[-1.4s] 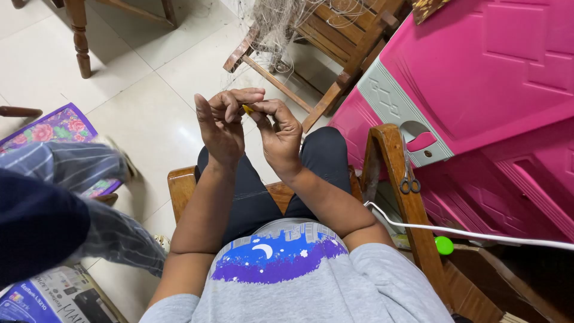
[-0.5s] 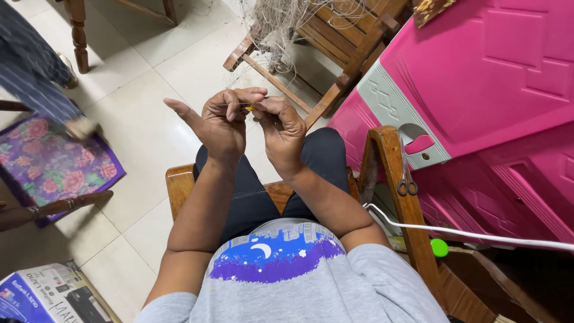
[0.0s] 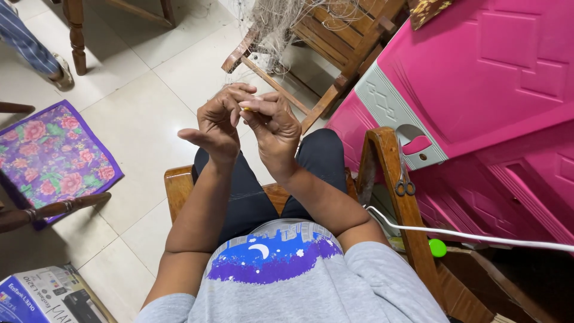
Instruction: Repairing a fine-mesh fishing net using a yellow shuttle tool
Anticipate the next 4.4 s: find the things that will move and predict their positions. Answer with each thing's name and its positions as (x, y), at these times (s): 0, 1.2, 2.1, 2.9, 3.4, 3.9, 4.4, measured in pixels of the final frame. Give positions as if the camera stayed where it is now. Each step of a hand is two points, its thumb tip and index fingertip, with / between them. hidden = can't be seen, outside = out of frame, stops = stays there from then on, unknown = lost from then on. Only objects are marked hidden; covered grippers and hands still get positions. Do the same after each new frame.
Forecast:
yellow netting shuttle: (247, 109) (298, 167) (298, 76) (260, 87) (230, 149) (284, 162) (287, 147)
fine-mesh fishing net: (276, 25) (271, 22) (276, 12) (273, 18) (273, 23) (271, 21) (277, 23)
left hand: (177, 142)/(234, 126) (219, 99)/(197, 101) (224, 85)/(211, 111) (227, 92)/(217, 111) (224, 83)/(209, 105) (212, 82)/(209, 102) (227, 81)/(204, 100)
right hand: (242, 111)/(246, 102) (272, 163)/(260, 161) (266, 74)/(245, 57) (222, 104)/(216, 93) (220, 187)/(207, 185) (291, 158)/(283, 157) (254, 132)/(249, 125)

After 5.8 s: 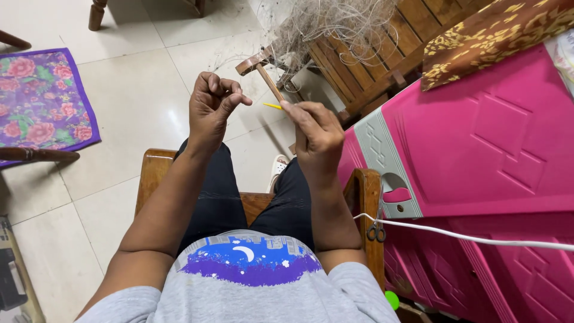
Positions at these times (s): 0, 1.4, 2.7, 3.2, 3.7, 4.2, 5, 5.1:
yellow netting shuttle: (291, 110) (201, 201) (304, 88) (296, 92) (269, 140) (273, 145) (276, 205) (273, 206)
fine-mesh fishing net: (309, 27) (315, 52) (323, 42) (321, 43) (321, 41) (327, 44) (318, 49) (320, 51)
left hand: (239, 93)/(216, 88) (251, 122)/(229, 109) (243, 106)/(228, 112) (238, 104)/(234, 111) (245, 104)/(238, 116) (253, 113)/(239, 124) (244, 114)/(232, 118) (243, 113)/(232, 118)
right hand: (294, 111)/(283, 101) (192, 216)/(183, 215) (276, 88)/(266, 92) (264, 94)/(275, 97) (268, 135)/(263, 132) (255, 146)/(247, 137) (263, 190)/(253, 171) (260, 191)/(252, 175)

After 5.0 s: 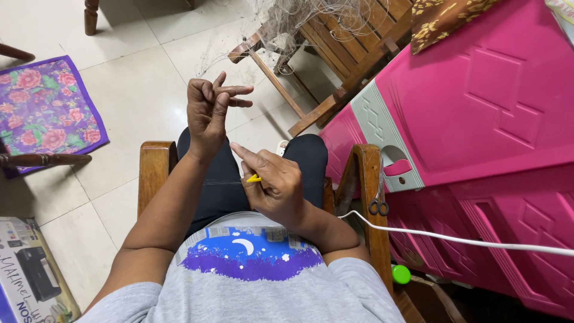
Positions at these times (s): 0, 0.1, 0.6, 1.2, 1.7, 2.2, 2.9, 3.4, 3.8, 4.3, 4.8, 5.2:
yellow netting shuttle: (257, 179) (256, 181) (265, 187) (280, 175) (252, 184) (240, 185) (243, 189) (245, 192) (242, 190) (251, 115) (241, 123) (234, 127)
fine-mesh fishing net: (291, 18) (293, 20) (293, 23) (292, 22) (292, 25) (291, 26) (290, 24) (284, 26) stops
left hand: (225, 94)/(214, 100) (224, 93)/(213, 99) (220, 93)/(207, 98) (213, 109)/(192, 96) (225, 114)/(199, 105) (225, 122)/(181, 101) (226, 128)/(186, 112) (222, 130)/(194, 117) (221, 145)/(190, 114) (210, 144)/(194, 115) (188, 121)/(206, 115) (191, 132)/(213, 118)
right hand: (243, 165)/(230, 146) (243, 168)/(232, 151) (253, 176)/(244, 171) (251, 170)/(247, 170) (222, 188)/(210, 179) (210, 191)/(198, 180) (214, 195)/(202, 186) (214, 197)/(201, 188) (233, 196)/(209, 178) (246, 115)/(241, 113) (238, 121)/(240, 119) (233, 126)/(230, 122)

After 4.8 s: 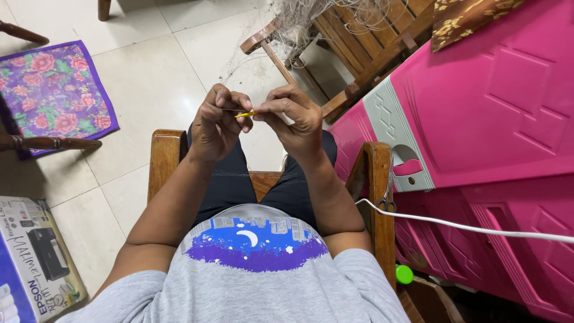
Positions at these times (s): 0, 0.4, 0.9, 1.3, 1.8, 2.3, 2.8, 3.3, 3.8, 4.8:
yellow netting shuttle: (256, 113) (250, 117) (350, 176) (374, 187) (303, 91) (288, 72) (290, 76) (262, 94) (289, 124) (273, 167)
fine-mesh fishing net: (300, 16) (303, 14) (309, 12) (312, 9) (309, 6) (307, 7) (309, 8) (311, 9) (312, 11) (308, 9)
left hand: (202, 109)/(220, 104) (205, 120)/(226, 107) (238, 107)/(214, 98) (245, 92)/(214, 89) (234, 76)/(221, 91) (238, 85)/(224, 98) (241, 89)/(228, 100) (244, 98)/(231, 106) (232, 84)/(215, 95) (204, 71)/(220, 71)
right hand: (253, 111)/(255, 109) (248, 116)/(246, 111) (358, 202)/(367, 201) (395, 203)/(406, 196) (277, 100)/(270, 108) (272, 73)/(259, 77) (277, 81)/(262, 79) (235, 112)/(226, 111) (290, 127)/(279, 119) (261, 157)/(255, 158)

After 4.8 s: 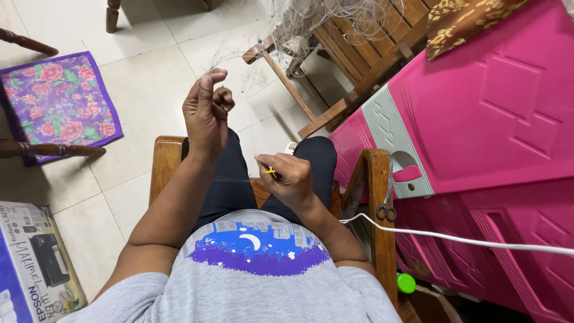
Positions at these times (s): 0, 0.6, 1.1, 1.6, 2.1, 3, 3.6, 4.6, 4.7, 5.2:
yellow netting shuttle: (273, 171) (283, 146) (255, 110) (257, 109) (253, 106) (258, 111) (249, 122) (235, 152) (231, 154) (230, 157)
fine-mesh fishing net: (307, 20) (298, 17) (301, 22) (301, 23) (302, 22) (307, 22) (308, 20) (304, 8) (305, 6) (300, 5)
left hand: (207, 79)/(222, 79) (201, 87)/(207, 87) (215, 95)/(221, 96) (218, 95)/(221, 92) (223, 94)/(238, 90) (228, 110)/(232, 130) (224, 105)/(231, 120) (189, 95)/(198, 107) (193, 96)/(199, 105) (215, 99)/(207, 107)
right hand: (261, 161)/(256, 162) (272, 142)/(273, 127) (248, 110)/(244, 96) (249, 109)/(246, 100) (247, 105)/(244, 99) (249, 113)/(248, 106) (245, 121)/(245, 117) (227, 154)/(219, 136) (224, 155)/(216, 138) (222, 157)/(211, 139)

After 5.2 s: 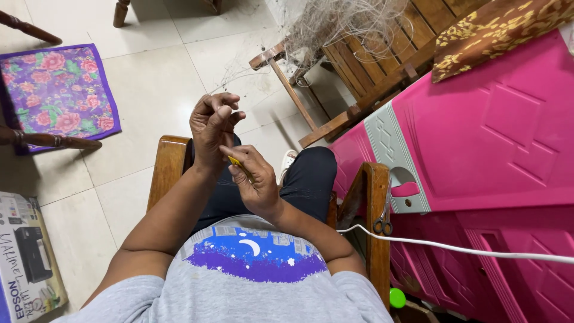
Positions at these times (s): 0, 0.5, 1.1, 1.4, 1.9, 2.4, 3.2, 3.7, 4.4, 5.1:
yellow netting shuttle: (239, 165) (259, 134) (282, 68) (271, 76) (234, 134) (267, 180) (262, 171) (278, 181) stops
fine-mesh fishing net: (318, 25) (320, 25) (323, 30) (326, 29) (320, 36) stops
left hand: (228, 107)/(219, 114) (224, 93)/(208, 107) (231, 96)/(212, 109) (238, 96)/(218, 109) (246, 101)/(219, 111) (236, 98)/(216, 112) (235, 96)/(216, 109) (232, 100)/(212, 113) (221, 110)/(215, 118) (228, 121)/(208, 124)
right hand: (231, 164)/(222, 145) (263, 136)/(250, 115) (260, 79)/(253, 86) (253, 99)/(240, 106) (216, 160)/(207, 166) (263, 198)/(258, 202) (248, 165)/(240, 152) (248, 170)/(240, 162) (241, 174)/(236, 172) (247, 173)/(238, 169)

